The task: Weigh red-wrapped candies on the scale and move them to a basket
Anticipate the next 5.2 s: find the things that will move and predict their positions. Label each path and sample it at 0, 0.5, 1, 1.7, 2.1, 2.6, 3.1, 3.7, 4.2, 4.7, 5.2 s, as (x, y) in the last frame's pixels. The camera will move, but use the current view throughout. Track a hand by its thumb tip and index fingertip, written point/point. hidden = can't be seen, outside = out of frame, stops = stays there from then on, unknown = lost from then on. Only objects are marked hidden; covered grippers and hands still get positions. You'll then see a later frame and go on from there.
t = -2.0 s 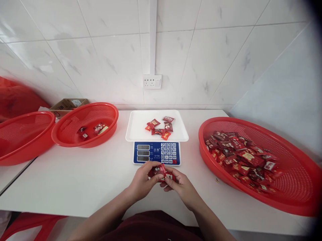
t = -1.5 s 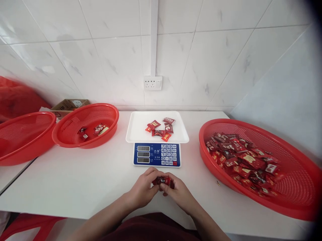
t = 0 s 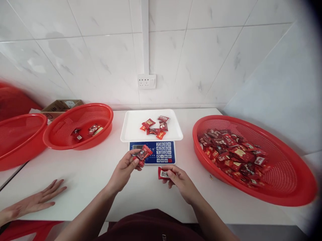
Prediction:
small bunch of bright red candies: hidden hidden hidden (140, 181) (79, 168) (73, 167) stops
left hand: (139, 158)/(140, 151) (160, 170)/(162, 164) (158, 182)/(162, 175) (142, 163)/(148, 168) (83, 164)/(80, 160) (136, 142)/(137, 134) (149, 123)/(151, 117) (142, 124)/(144, 119) (145, 125)/(148, 121) (165, 134)/(166, 124) (165, 127)/(165, 119)
right hand: (167, 169)/(160, 168) (222, 154)/(215, 145) (205, 151)/(203, 150) (149, 183)/(139, 170) (157, 187)/(150, 172) (186, 164)/(179, 153) (190, 171)/(183, 159) (184, 172)/(177, 160) (185, 173)/(177, 162) (183, 176)/(175, 163) (184, 178)/(177, 165)

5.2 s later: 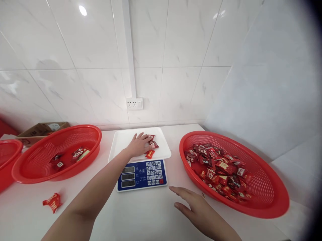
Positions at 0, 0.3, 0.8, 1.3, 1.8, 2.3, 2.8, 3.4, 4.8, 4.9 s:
handful of red wrapped candies: (151, 145) (149, 146) (147, 147) (149, 147) (151, 147) (137, 145) (137, 146) (137, 145) stops
bright red candy with gold print: hidden hidden (129, 149) (123, 148) (123, 148) (123, 148) hidden hidden (130, 150) (131, 149)
left hand: (155, 147)/(154, 139) (147, 147)/(147, 143) (133, 152)/(135, 149) (152, 152)/(151, 140) (150, 147)/(147, 140) (153, 148)/(153, 143) (126, 141)/(131, 139) (135, 156)/(134, 146) (125, 148)/(130, 144) (125, 149)/(129, 146)
right hand: (176, 202)/(169, 188) (175, 202)/(168, 188) (173, 205)/(166, 190) (171, 206)/(164, 191) (174, 209)/(168, 194) (176, 211)/(169, 195) (173, 210)/(166, 193) (170, 214)/(163, 197) stops

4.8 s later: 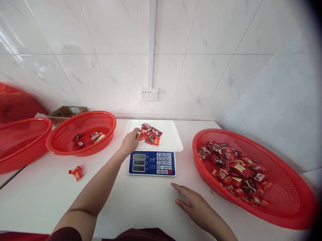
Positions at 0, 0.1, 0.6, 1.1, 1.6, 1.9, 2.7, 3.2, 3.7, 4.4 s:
empty red plastic basket: (21, 143) (21, 143) (21, 143) (21, 143) (21, 143) (21, 143) (21, 143) (21, 143) (21, 143) (59, 141)
left hand: (138, 136)/(142, 132) (138, 136)/(142, 134) (147, 143)/(144, 144) (145, 135)/(143, 136) (144, 138)/(143, 138) (145, 138)/(146, 134) (147, 139)/(144, 133) (143, 135)/(142, 135) (144, 137)/(145, 135) (105, 136)/(98, 129)

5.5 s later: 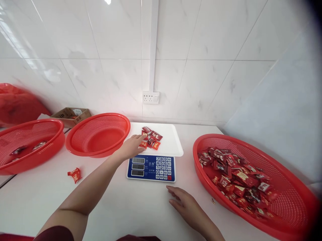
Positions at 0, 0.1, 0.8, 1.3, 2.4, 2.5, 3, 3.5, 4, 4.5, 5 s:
empty red plastic basket: (99, 135) (99, 135) (97, 135) (92, 138) (87, 141) stops
handful of red wrapped candies: (152, 137) (152, 137) (152, 137) (152, 137) (152, 137) (152, 137) (152, 137) (154, 138) (152, 136) (149, 135) (147, 129)
red candy with cream label: hidden hidden (144, 135) (144, 135) (144, 136) (142, 135) (98, 138) stops
left hand: (145, 148)/(148, 136) (146, 149)/(148, 135) (124, 133)/(123, 127) (118, 139)/(114, 135) (145, 137)/(147, 136) (142, 134)/(144, 134) (135, 136)/(133, 127) (163, 147)/(160, 136) (154, 137)/(153, 135) (154, 135)/(148, 133) (151, 130)/(145, 131)
right hand: (172, 200)/(166, 188) (172, 197)/(167, 188) (172, 188)/(169, 187) stops

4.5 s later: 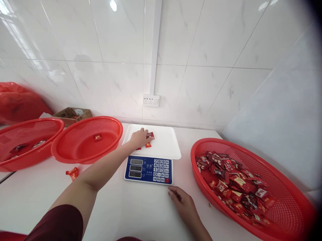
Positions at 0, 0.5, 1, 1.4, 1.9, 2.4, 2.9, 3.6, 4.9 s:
handful of red wrapped candies: (148, 137) (146, 131) (108, 119) (99, 139) stops
orange-red wrapped candy: (148, 145) (148, 145) (148, 145) (148, 145) (124, 127) (91, 140) stops
left hand: (153, 137)/(147, 135) (150, 132)/(144, 132) (114, 120)/(108, 124) (137, 133)/(138, 131) (123, 129)/(128, 127) (137, 168)/(136, 167) (161, 214)/(162, 217) (159, 210)/(162, 211) (159, 211)/(162, 212)
right hand: (170, 191)/(167, 190) (170, 191)/(167, 190) (170, 192)/(167, 190) (170, 192)/(167, 189) (170, 192)/(167, 190) (217, 176)/(209, 168) (227, 202)/(219, 183) (206, 171)/(206, 152) (218, 164)/(218, 163)

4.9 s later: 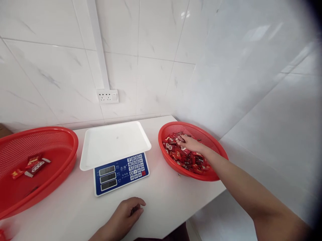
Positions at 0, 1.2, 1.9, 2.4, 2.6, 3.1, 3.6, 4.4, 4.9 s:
few red and white wrapped candies: (180, 139) (131, 138) (121, 145) stops
right hand: (178, 143)/(178, 142) (130, 138)/(130, 129) (138, 129)/(137, 123) (189, 154)/(187, 153) (181, 157)/(177, 148) (188, 136)/(187, 133) (189, 157)/(185, 154) (193, 174)/(182, 159) (188, 153)/(185, 151)

